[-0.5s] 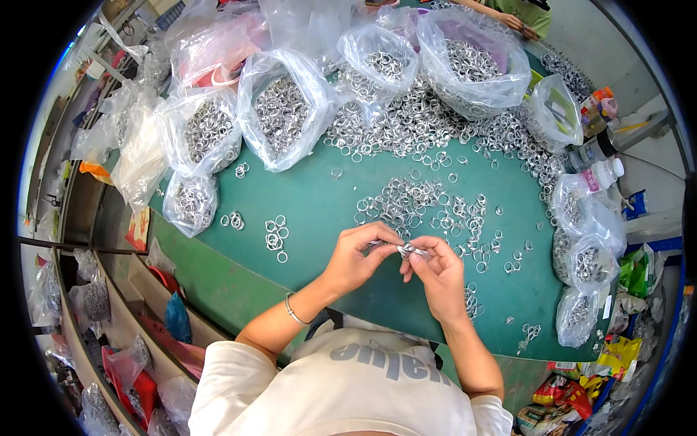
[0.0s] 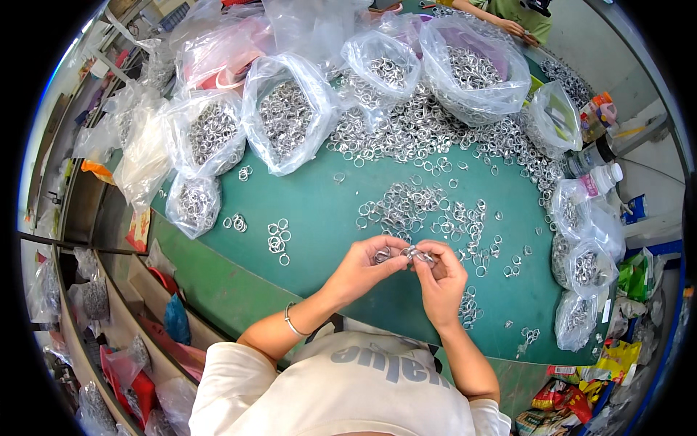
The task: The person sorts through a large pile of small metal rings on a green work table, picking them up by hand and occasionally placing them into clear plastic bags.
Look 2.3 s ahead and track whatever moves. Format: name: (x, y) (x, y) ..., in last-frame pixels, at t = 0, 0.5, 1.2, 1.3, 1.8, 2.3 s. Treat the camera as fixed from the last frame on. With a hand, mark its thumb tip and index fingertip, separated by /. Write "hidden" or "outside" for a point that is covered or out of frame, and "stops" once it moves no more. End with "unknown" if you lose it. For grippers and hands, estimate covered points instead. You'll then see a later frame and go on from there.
small bunch of silver metal rings: (411, 255) (409, 256) (408, 256) (410, 258) (409, 260) (403, 268)
left hand: (403, 258)/(409, 247) (405, 261)/(406, 244) (399, 258)/(410, 249) (399, 259)/(411, 248) (399, 262)/(401, 255) (401, 266)/(401, 266)
right hand: (414, 258)/(415, 248) (412, 263)/(411, 247) (417, 253)/(411, 250) (412, 256)/(404, 257) (416, 259)/(412, 255) (413, 267)/(414, 258)

